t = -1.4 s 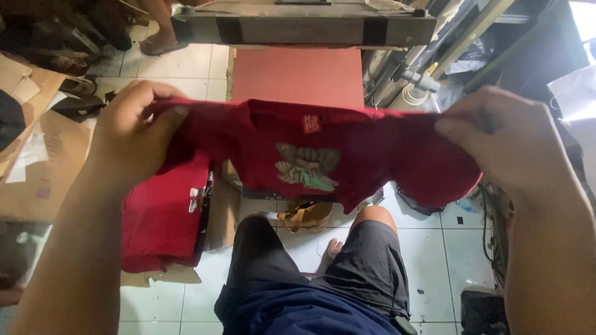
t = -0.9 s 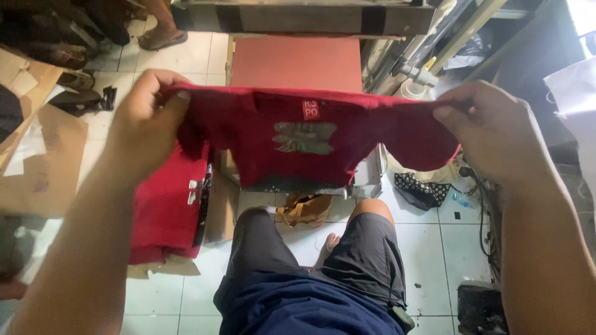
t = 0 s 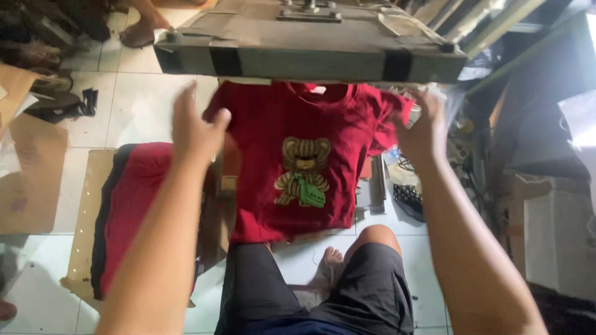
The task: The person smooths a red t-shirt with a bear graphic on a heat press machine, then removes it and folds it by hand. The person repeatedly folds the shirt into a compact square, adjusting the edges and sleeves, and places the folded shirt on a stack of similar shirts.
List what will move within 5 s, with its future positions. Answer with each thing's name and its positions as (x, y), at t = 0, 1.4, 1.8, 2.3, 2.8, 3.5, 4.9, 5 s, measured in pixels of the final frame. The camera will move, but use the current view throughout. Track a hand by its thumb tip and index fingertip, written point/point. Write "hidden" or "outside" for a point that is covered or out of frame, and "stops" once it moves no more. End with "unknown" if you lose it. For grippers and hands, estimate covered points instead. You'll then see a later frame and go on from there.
red t-shirt with bear graphic: (304, 167) (310, 174) (313, 177) (308, 131) (304, 137) (303, 142) (300, 146) (300, 146)
left hand: (226, 112)/(200, 97) (233, 161)/(237, 165) (239, 183)/(221, 141) (257, 142)/(248, 137) (245, 174)/(241, 174) (247, 180)/(234, 179) (245, 149)/(233, 148) (245, 140)/(239, 142)
right hand: (393, 119)/(406, 104) (372, 183)/(379, 160) (392, 177)/(413, 144) (355, 146)/(363, 139) (356, 173)/(359, 172) (354, 179)/(366, 176) (356, 157)/(365, 158) (357, 150)/(363, 152)

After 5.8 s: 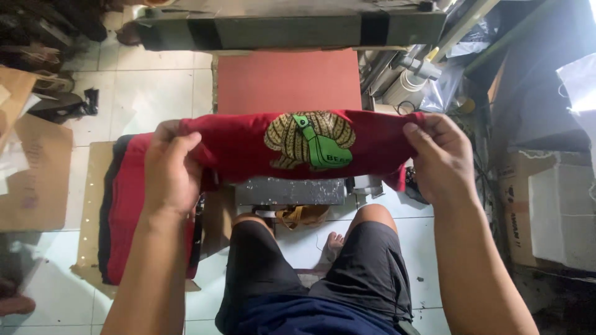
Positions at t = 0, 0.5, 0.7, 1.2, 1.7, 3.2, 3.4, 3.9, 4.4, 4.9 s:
red t-shirt with bear graphic: (305, 142) (316, 183) (320, 199) (321, 207) (312, 207) (323, 217) (323, 215) (304, 177) (312, 178) (307, 188)
left hand: (202, 133)/(194, 129) (185, 166)/(170, 178) (176, 175)/(166, 187) (139, 199)/(134, 197) (138, 198)/(134, 203) (167, 209)/(161, 217) (168, 207)/(158, 213) (152, 168)/(135, 174) (176, 171)/(165, 154) (189, 167)/(187, 159)
right hand: (408, 126)/(412, 121) (441, 161)/(435, 169) (455, 168)/(445, 176) (470, 182)/(460, 185) (459, 174)/(450, 178) (458, 171)/(465, 165) (455, 172)/(462, 163) (435, 172)/(443, 153) (442, 164)/(451, 142) (423, 168)/(424, 162)

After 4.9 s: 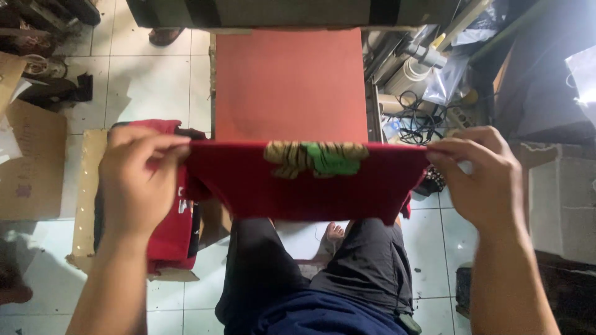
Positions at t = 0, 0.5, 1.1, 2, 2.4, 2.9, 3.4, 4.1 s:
red t-shirt with bear graphic: (309, 172) (301, 84) (295, 121) (300, 115) (311, 139) (307, 76) (306, 83) (295, 107)
left hand: (184, 149)/(182, 140) (204, 104)/(206, 103) (225, 154)/(230, 145) (219, 124)/(216, 125) (202, 88)/(192, 91) (190, 103)/(179, 76) (186, 64)/(184, 54) (224, 139)/(229, 133)
right hand: (430, 152)/(431, 146) (402, 108)/(400, 111) (366, 157)/(366, 148) (384, 126)/(387, 129) (425, 107)/(430, 106) (423, 111)/(441, 89) (424, 82)/(425, 71) (364, 140)/(361, 133)

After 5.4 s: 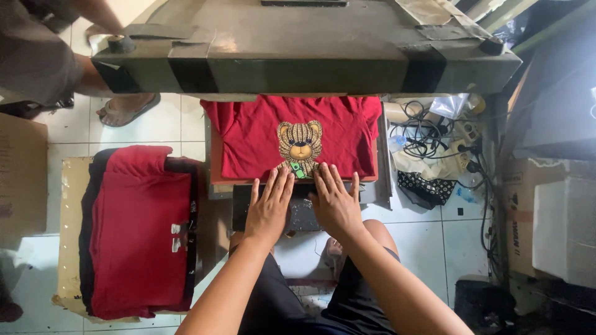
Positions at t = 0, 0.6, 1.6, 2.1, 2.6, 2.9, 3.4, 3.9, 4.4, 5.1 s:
red t-shirt with bear graphic: (296, 142) (296, 142) (296, 142) (296, 142) (296, 142) (295, 140) (300, 157) (307, 189) (330, 312) outside
left hand: (280, 201)/(292, 175) (284, 190)/(291, 175) (275, 205)/(279, 178) (267, 208)/(271, 178) (233, 205)/(232, 177) (229, 183)/(218, 172) (214, 185)/(210, 189) (246, 210)/(241, 208) (220, 289)/(209, 262) outside/(332, 329)
right hand: (310, 195)/(314, 171) (307, 166)/(312, 140) (321, 206)/(319, 178) (320, 206)/(314, 177) (358, 202)/(360, 172) (366, 175)/(376, 171) (399, 172)/(403, 180) (382, 201)/(383, 200) (465, 232)/(457, 228) (420, 322)/(367, 313)

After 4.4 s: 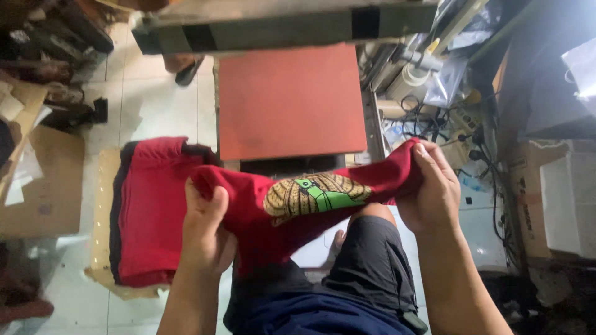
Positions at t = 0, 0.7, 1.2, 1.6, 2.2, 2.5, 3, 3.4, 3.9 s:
red t-shirt with bear graphic: (303, 200) (330, 266) (320, 233) (315, 243) (282, 249) (297, 252) (331, 274) (308, 247) (316, 246)
left hand: (220, 193)/(212, 178) (284, 253)/(317, 249) (298, 251)/(284, 217) (280, 243)/(264, 247) (278, 260)/(276, 241) (230, 248)/(215, 233) (308, 255)/(305, 259) (296, 260)/(294, 250) (315, 299)/(301, 285)
right hand: (421, 152)/(414, 150) (385, 224)/(345, 229) (351, 257)/(346, 215) (345, 246)/(342, 225) (328, 251)/(329, 243) (337, 247)/(334, 244) (353, 251)/(361, 258) (343, 262)/(347, 254) (355, 256)/(330, 238)

